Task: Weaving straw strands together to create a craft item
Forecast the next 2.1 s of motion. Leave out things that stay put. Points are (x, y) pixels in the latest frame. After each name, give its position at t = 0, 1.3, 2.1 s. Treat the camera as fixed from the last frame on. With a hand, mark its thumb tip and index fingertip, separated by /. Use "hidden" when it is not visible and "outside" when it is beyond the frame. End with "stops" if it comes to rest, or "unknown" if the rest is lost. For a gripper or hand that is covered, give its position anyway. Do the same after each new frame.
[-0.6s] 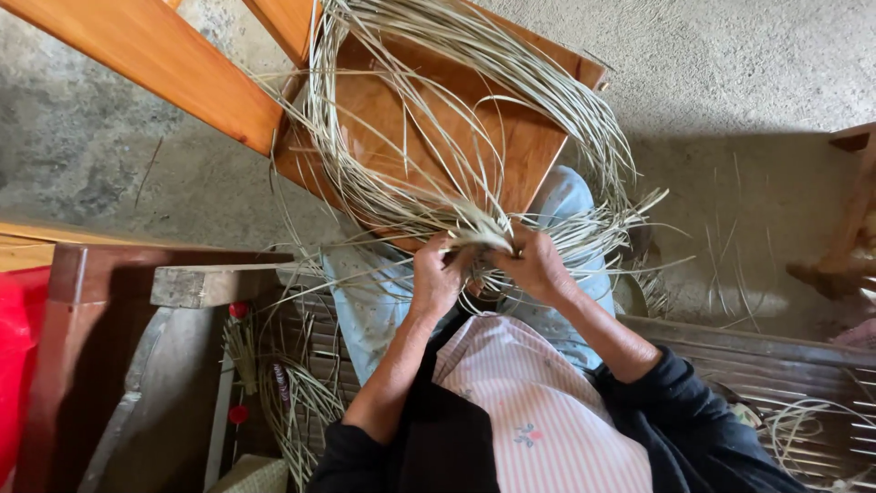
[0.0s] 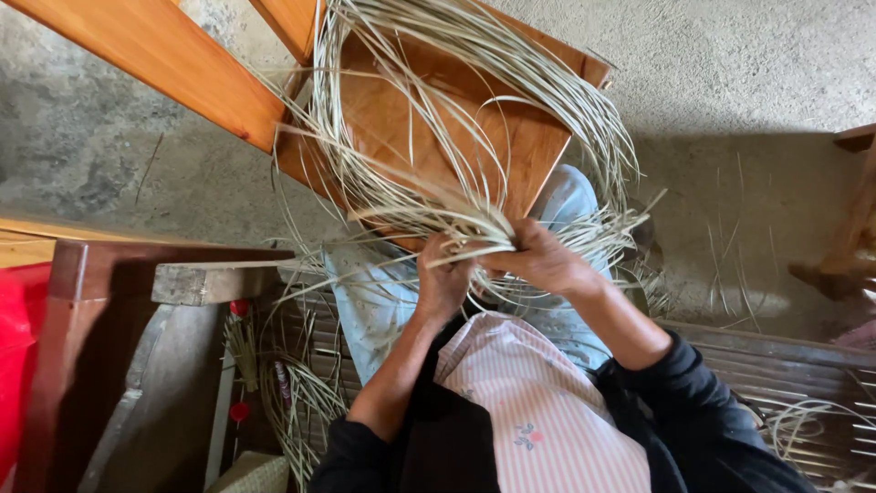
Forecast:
left hand: (478, 250)/(470, 245) (464, 248)/(454, 258) (456, 245)/(448, 245)
right hand: (477, 266)/(486, 271) (498, 286)/(507, 281) (499, 263)/(510, 263)

